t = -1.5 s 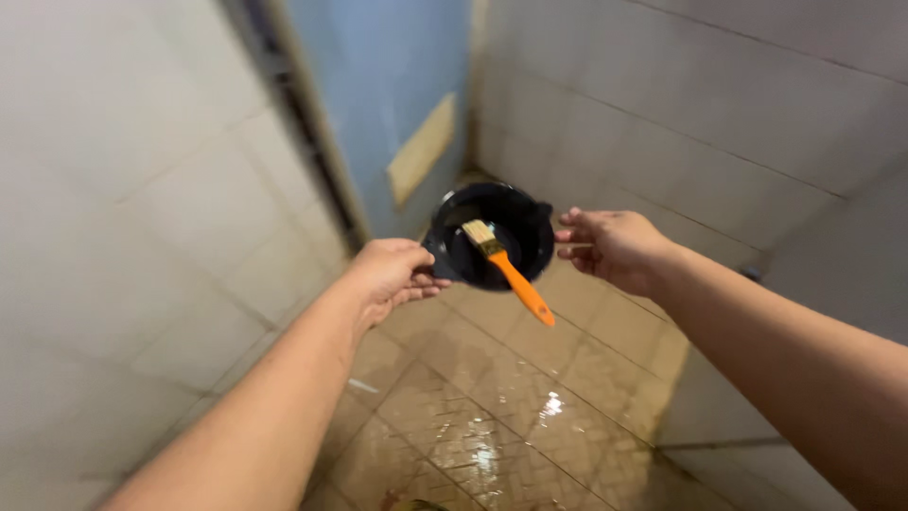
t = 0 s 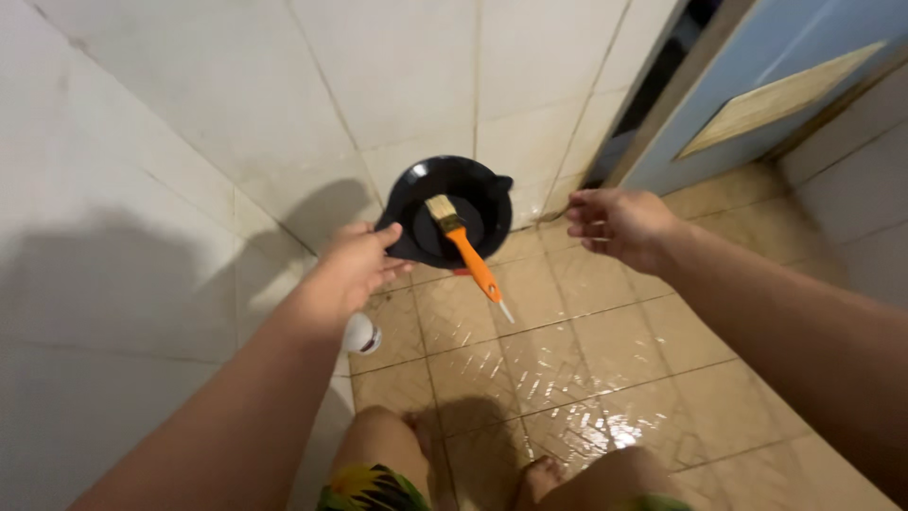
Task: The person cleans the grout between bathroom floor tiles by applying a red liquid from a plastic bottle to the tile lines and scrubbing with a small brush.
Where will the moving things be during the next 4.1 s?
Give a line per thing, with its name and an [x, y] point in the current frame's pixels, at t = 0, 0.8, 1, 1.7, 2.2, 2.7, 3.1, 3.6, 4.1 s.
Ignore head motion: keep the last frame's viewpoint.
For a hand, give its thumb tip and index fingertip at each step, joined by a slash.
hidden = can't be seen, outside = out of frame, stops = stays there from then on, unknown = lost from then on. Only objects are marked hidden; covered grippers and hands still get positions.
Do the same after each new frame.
black plastic bowl with spout: [448, 212] [345, 210] [353, 214] [382, 253] [406, 273] [425, 282] [418, 287] stops
orange-handled paintbrush: [464, 246] [371, 229] [378, 233] [399, 274] [421, 294] [440, 305] [434, 310] stops
clear blue-capped bottle of red liquid: hidden [434, 201] [448, 208] [464, 248] [560, 226] [571, 216] [574, 212] [579, 212] [590, 216]
left hand: [397, 227]/[402, 235] [313, 236]/[321, 238] [320, 239]/[323, 242] [351, 271]/[351, 273] [376, 284]/[374, 289] [395, 294]/[393, 299] [391, 298]/[386, 301] stops
right hand: [583, 194]/[572, 202] [445, 221]/[467, 159] [444, 222]/[463, 184] [452, 259]/[428, 209] [463, 255]/[438, 239] [467, 260]/[455, 238] [464, 268]/[456, 254] [459, 267]/[452, 255] [471, 263]/[460, 249]

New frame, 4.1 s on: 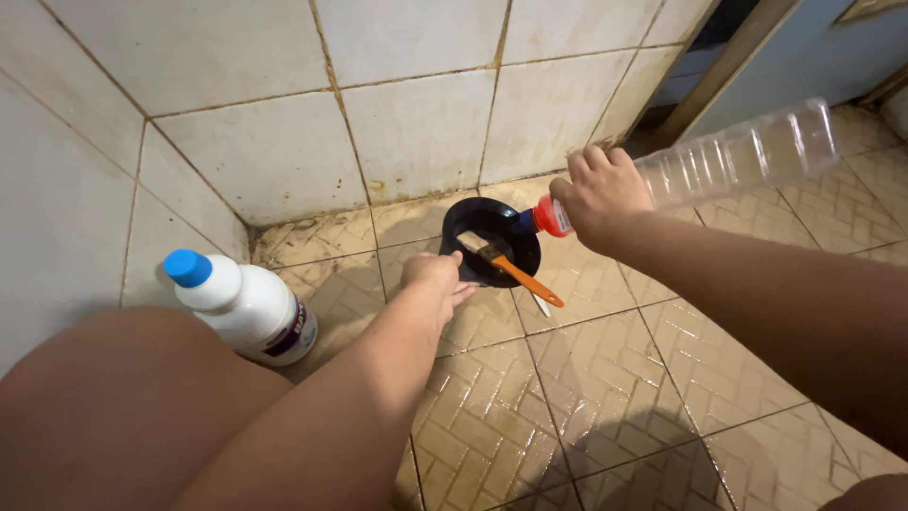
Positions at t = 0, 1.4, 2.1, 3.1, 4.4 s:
black plastic bowl with spout: [490, 241] [427, 181] [411, 104] outside outside
orange-handled paintbrush: [509, 268] [454, 195] [478, 125] outside outside
clear blue-capped bottle of red liquid: [678, 173] [517, 181] [511, 210] [511, 210] hidden
left hand: [458, 254]/[454, 258] [408, 213]/[407, 223] [378, 136]/[378, 150] outside outside
right hand: [586, 212]/[570, 194] [518, 201]/[563, 156] [552, 94]/[599, 77] outside outside

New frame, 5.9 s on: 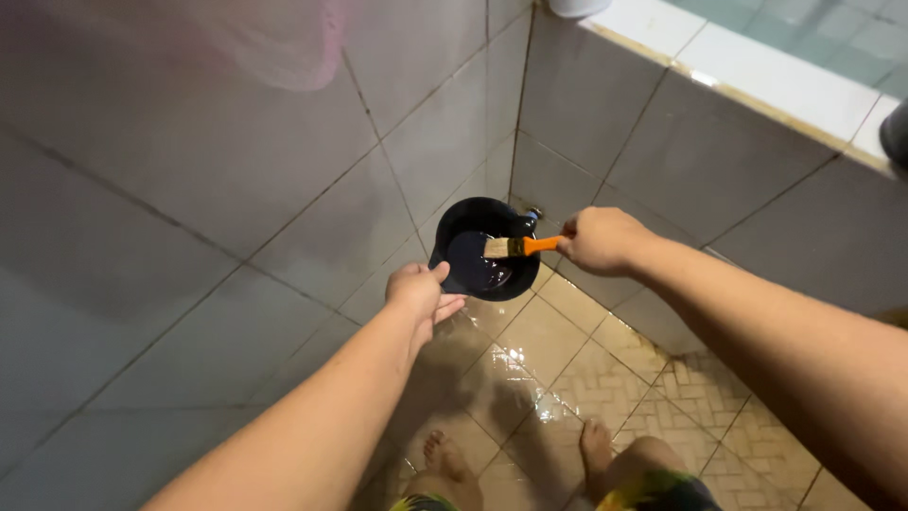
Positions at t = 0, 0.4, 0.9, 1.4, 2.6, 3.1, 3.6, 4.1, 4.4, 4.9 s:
black plastic bowl with spout: [485, 248] [470, 275] [442, 270] [452, 337] [447, 368] [436, 372] [445, 369] [445, 337] [449, 329] [444, 360]
orange-handled paintbrush: [533, 246] [513, 274] [478, 262] [488, 239] [473, 277] [475, 280] [452, 304] [481, 275] [477, 312] [454, 278]
left hand: [444, 265]/[439, 269] [430, 293]/[427, 293] [411, 295]/[407, 294] [421, 357]/[418, 358] [415, 392]/[412, 394] [402, 402]/[398, 400] [411, 399]/[407, 396] [415, 363]/[413, 361] [419, 356]/[417, 352] [415, 389]/[417, 388]
right hand: [558, 244]/[567, 240] [538, 287]/[551, 288] [503, 271]/[511, 265] [511, 242]/[519, 241] [495, 280]/[500, 283] [500, 285]/[506, 289] [484, 295]/[485, 296] [513, 271]/[521, 262] [498, 311]/[501, 304] [481, 278]/[482, 271]

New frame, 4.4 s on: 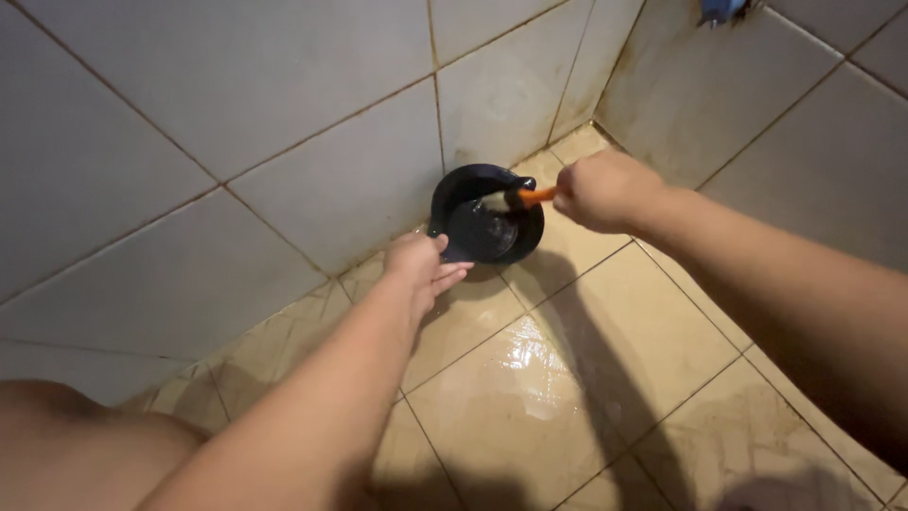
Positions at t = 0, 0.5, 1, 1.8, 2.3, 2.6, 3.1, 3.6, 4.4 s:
black plastic bowl with spout: [487, 214] [471, 252] [475, 260] [476, 276] [492, 283] [490, 281] [489, 276] [487, 278] [488, 266]
orange-handled paintbrush: [529, 197] [509, 144] [497, 143] [452, 163] [521, 166] [525, 172] [489, 171] [504, 159] [524, 133]
left hand: [441, 238]/[440, 234] [429, 276]/[432, 276] [433, 284]/[435, 287] [435, 295]/[435, 294] [438, 297]/[433, 287] [439, 296]/[439, 288] [438, 290]/[440, 283] [435, 292]/[431, 280] [434, 284]/[438, 278]
right hand: [558, 202]/[564, 195] [547, 150]/[551, 144] [526, 152]/[534, 151] [480, 165]/[487, 162] [542, 172]/[541, 175] [548, 178]/[550, 181] [529, 169]/[532, 175] [520, 161]/[521, 161] [555, 133]/[551, 124]

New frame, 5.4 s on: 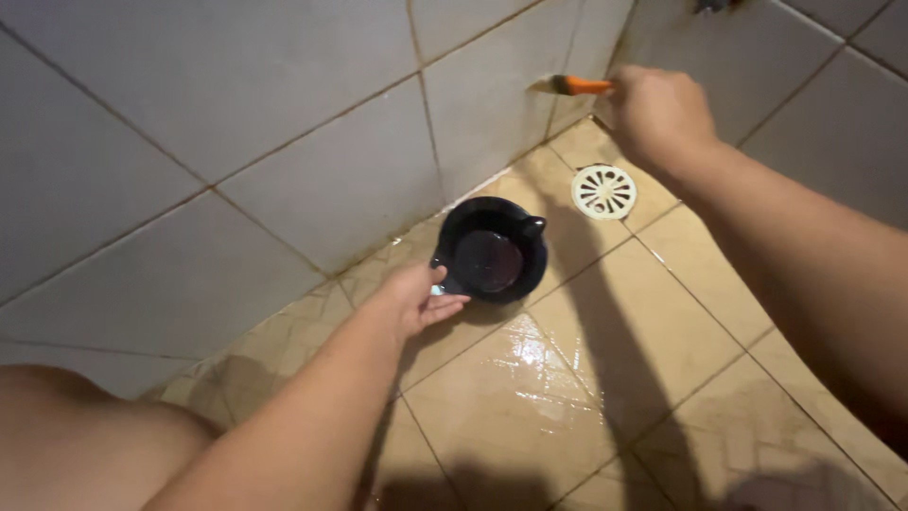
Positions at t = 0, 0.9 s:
black plastic bowl with spout: [491, 250] [477, 204]
orange-handled paintbrush: [580, 87] [512, 62]
left hand: [442, 269]/[449, 270] [416, 235]/[428, 236]
right hand: [615, 98]/[613, 91] [561, 73]/[547, 69]

